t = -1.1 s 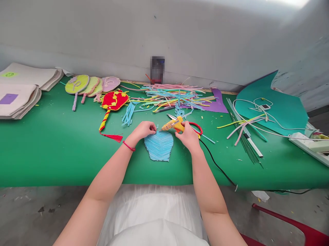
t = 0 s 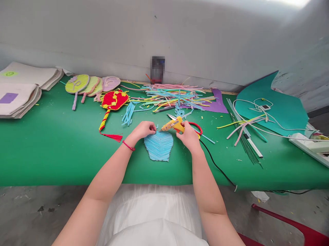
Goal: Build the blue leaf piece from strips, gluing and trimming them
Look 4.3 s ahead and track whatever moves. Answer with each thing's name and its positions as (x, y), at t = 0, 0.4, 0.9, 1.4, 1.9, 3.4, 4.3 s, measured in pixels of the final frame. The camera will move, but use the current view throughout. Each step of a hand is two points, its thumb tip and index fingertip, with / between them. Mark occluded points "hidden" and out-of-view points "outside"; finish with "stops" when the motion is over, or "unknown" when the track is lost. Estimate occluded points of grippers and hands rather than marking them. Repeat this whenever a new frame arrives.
yellow hot glue gun: (175, 124) (177, 125) (178, 125) (179, 124) (179, 125) (183, 122) (197, 126)
right hand: (178, 133)/(180, 126) (179, 133)/(181, 127) (180, 134)/(182, 127) (182, 134)/(184, 127) (181, 134)/(183, 127) (183, 130)/(188, 125) (179, 120)/(177, 119)

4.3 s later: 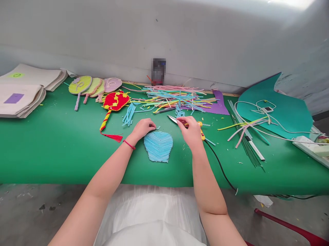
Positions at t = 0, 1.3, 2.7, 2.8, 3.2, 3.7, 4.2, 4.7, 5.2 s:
blue pipe-cleaner leaf piece: (158, 146) (158, 147) (158, 141) (159, 139) stops
left hand: (154, 128)/(155, 129) (157, 131)/(159, 133) (158, 124)/(159, 125) (160, 125)/(161, 124) stops
right hand: (178, 122)/(176, 121) (165, 133)/(164, 133) (163, 131)/(163, 129) (164, 129)/(164, 126) stops

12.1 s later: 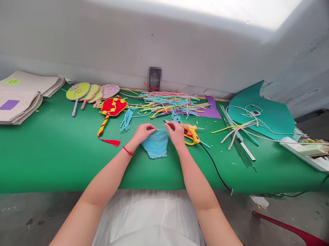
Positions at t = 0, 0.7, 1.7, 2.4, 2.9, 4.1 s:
yellow hot glue gun: (191, 131) (192, 126) (199, 128) stops
long light blue pipe cleaner: (202, 142) (202, 142) (202, 142) (202, 142) (188, 136) (162, 125)
left hand: (156, 129)/(156, 130) (156, 135)/(157, 133) (156, 133)/(157, 133) (156, 133)/(157, 133) (156, 133)/(158, 133) (143, 116)/(151, 117)
right hand: (167, 125)/(166, 125) (193, 126)/(195, 130) (181, 123)/(179, 127) (177, 126)/(180, 132) (173, 129)/(177, 133) (170, 128)/(168, 128)

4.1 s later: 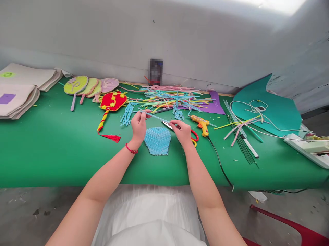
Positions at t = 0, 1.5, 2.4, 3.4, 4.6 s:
long light blue pipe cleaner: (163, 120) (170, 113) (174, 122) (188, 117) (186, 115)
left hand: (144, 111)/(151, 112) (150, 113)/(155, 114) (156, 116)/(157, 117) (152, 115)/(154, 120) (156, 129)/(156, 125)
right hand: (171, 123)/(169, 123) (184, 117)/(187, 115) (167, 124)/(165, 125) (182, 123)/(180, 116) (180, 122)/(179, 110)

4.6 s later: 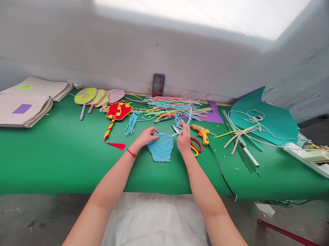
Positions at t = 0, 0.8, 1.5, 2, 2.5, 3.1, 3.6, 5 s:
blue pipe-cleaner leaf piece: (160, 147) (161, 150) (158, 149) (158, 154) stops
long light blue pipe cleaner: (187, 125) (176, 137) (174, 144) (176, 145) (175, 141) (176, 144) stops
left hand: (159, 137)/(159, 133) (160, 139)/(162, 136) (155, 141)/(158, 133) (157, 142)/(159, 141) (155, 139)/(156, 141) (157, 140)/(156, 142) (157, 142)/(158, 143) (158, 149)/(156, 147)
right hand: (182, 131)/(180, 120) (171, 136)/(170, 137) (168, 144)/(168, 146) (168, 145)/(167, 146) (187, 129)/(187, 135) (168, 144)/(165, 143) (167, 145)/(165, 144) (166, 146)/(166, 148)

